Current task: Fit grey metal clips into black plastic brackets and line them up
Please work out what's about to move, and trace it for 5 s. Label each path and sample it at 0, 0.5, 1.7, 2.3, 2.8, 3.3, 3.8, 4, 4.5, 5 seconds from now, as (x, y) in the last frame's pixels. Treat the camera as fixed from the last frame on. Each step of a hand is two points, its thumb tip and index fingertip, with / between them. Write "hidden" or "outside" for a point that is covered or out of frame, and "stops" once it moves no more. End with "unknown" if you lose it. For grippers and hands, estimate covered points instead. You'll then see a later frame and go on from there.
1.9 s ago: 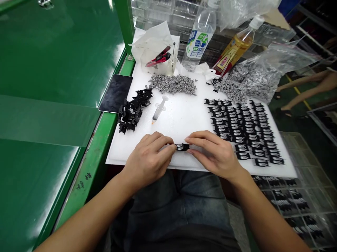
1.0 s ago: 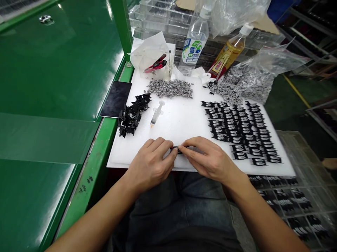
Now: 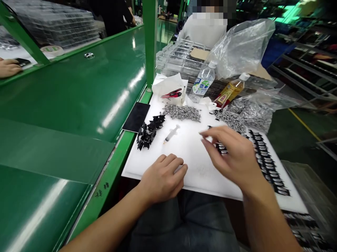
black plastic bracket: (158, 119) (166, 116) (182, 165) (184, 169) stops
clear plastic syringe: (172, 134) (172, 134) (224, 180) (221, 157) (213, 164) (213, 165) (213, 165) (213, 166) (214, 167) (214, 169)
left hand: (181, 175)/(186, 168) (180, 177)/(182, 172) (188, 173)/(180, 159) (192, 181)/(181, 162) (190, 178)/(183, 165) stops
right hand: (205, 140)/(199, 135) (173, 117)/(171, 117) (218, 180)/(217, 178) (237, 153)/(227, 164) (228, 151)/(218, 172) (228, 152)/(219, 173) (234, 151)/(220, 174) (236, 151)/(220, 175) (233, 153)/(220, 175) (234, 157)/(222, 177)

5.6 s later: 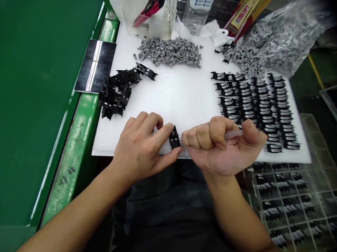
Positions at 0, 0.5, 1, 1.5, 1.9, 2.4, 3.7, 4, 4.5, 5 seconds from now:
clear plastic syringe: (215, 137) (209, 135) (214, 135) (215, 136) (215, 136) (212, 134) (209, 133) (211, 134) (211, 134) (210, 137)
right hand: (256, 114)/(228, 147) (251, 112)/(220, 150) (258, 114)/(223, 146) (259, 116)/(226, 148) (257, 117)/(225, 147) (266, 111)/(221, 148) (279, 109)/(219, 146) (276, 110)/(219, 146) (257, 114)/(221, 149) (250, 116)/(222, 150)

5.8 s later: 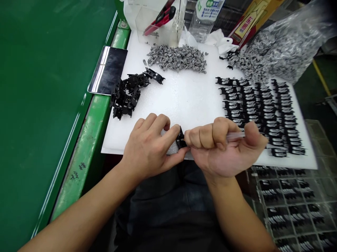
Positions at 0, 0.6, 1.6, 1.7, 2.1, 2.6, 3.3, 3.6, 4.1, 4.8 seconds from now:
clear plastic syringe: (217, 137) (213, 138) (169, 84) (172, 85) stops
small grey metal clip: hidden hidden hidden hidden (202, 62) (188, 119) (181, 139) (179, 139) (180, 140) (178, 137)
left hand: (187, 148)/(176, 133) (187, 148)/(176, 133) (179, 146)/(173, 132) (179, 147)/(173, 133) (180, 148)/(173, 134) (182, 148)/(172, 134) (184, 150)/(173, 136) (184, 149)/(173, 135) (183, 149)/(173, 134) (180, 146)/(174, 131)
right hand: (256, 116)/(226, 148) (251, 116)/(223, 148) (167, 38)/(164, 72) (188, 33)/(181, 52) (205, 68)/(201, 69) (192, 119)/(187, 121) (187, 140)/(182, 141) (187, 139)/(182, 141) (229, 98)/(232, 101) (237, 63)/(232, 63)

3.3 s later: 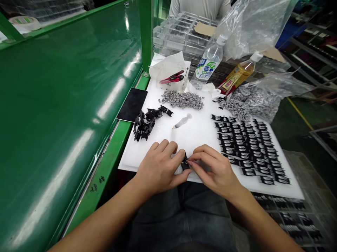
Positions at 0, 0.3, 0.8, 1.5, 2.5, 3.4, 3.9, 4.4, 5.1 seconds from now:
black plastic bracket: (185, 162) (184, 162) (185, 162) (184, 160) (184, 162) (184, 161) (187, 159) (187, 159) (191, 159)
small grey metal clip: hidden hidden hidden (225, 103) (197, 153) (188, 156) hidden hidden hidden
left hand: (189, 171)/(180, 158) (189, 170)/(180, 158) (189, 170)/(181, 156) (186, 167)/(181, 154) (190, 169)/(181, 156) (188, 171)/(186, 156) (183, 164)/(185, 161) (184, 165)/(187, 161) (183, 164)/(188, 162)
right hand: (192, 163)/(189, 163) (192, 162)/(189, 163) (223, 134)/(225, 136) (227, 106)/(224, 105) (201, 153)/(198, 155) (195, 162)/(188, 157) (197, 164)/(189, 156) (199, 164)/(188, 157) (199, 164)/(195, 155)

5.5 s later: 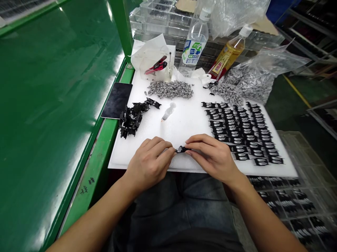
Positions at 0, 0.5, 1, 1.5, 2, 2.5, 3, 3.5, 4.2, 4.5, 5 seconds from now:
black plastic bracket: (181, 149) (187, 138) (212, 134) (224, 152) (224, 155) (224, 155) hidden hidden hidden hidden hidden
black plastic bracket: (153, 103) (153, 103) (153, 103) (153, 103) (153, 103) (181, 108) (181, 149) (181, 148) (179, 152) (181, 156) (176, 145)
clear plastic syringe: (168, 112) (168, 112) (168, 112) (168, 112) (168, 112) (168, 112) (168, 112) (205, 103) (227, 132) (223, 134) (217, 151)
left hand: (172, 155)/(176, 152) (174, 156)/(178, 145) (171, 156)/(175, 150) (171, 156)/(177, 151) (172, 157)/(175, 153) (171, 159)/(172, 156) (176, 162)/(183, 148) (179, 160)/(181, 150) (181, 161)/(175, 145) (179, 164)/(181, 146) (166, 152)/(175, 138)
right hand: (190, 153)/(185, 149) (198, 138)/(195, 133) (223, 136)/(222, 132) (233, 157)/(230, 153) (196, 107)/(191, 104) (186, 112)/(186, 113) (189, 138)/(181, 130) (190, 105)/(195, 108) (233, 127)/(229, 129) (233, 129)/(225, 138) (240, 140)/(224, 162)

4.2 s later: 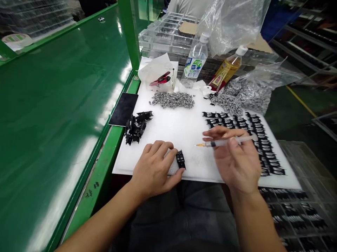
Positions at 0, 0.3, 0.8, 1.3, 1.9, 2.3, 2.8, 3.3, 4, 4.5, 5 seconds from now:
black plastic bracket: (181, 160) (183, 163) (178, 153) (181, 160) (183, 160) (183, 160) (186, 166) stops
clear plastic syringe: (225, 142) (222, 144) (216, 161) (227, 154) (226, 160) (217, 161) (220, 161) (215, 162) (216, 163) stops
left hand: (182, 169)/(177, 153) (181, 172)/(182, 154) (168, 159)/(177, 146) (183, 171)/(182, 150) (183, 168)/(178, 153) (187, 169)/(177, 154) (185, 176)/(185, 158) stops
right hand: (230, 139)/(227, 140) (231, 140)/(224, 148) (237, 151)/(223, 172) (258, 141)/(240, 156) (257, 144)/(230, 167) (236, 147)/(218, 172) (239, 146)/(225, 168) (233, 148)/(223, 170) (234, 149)/(224, 171) stops

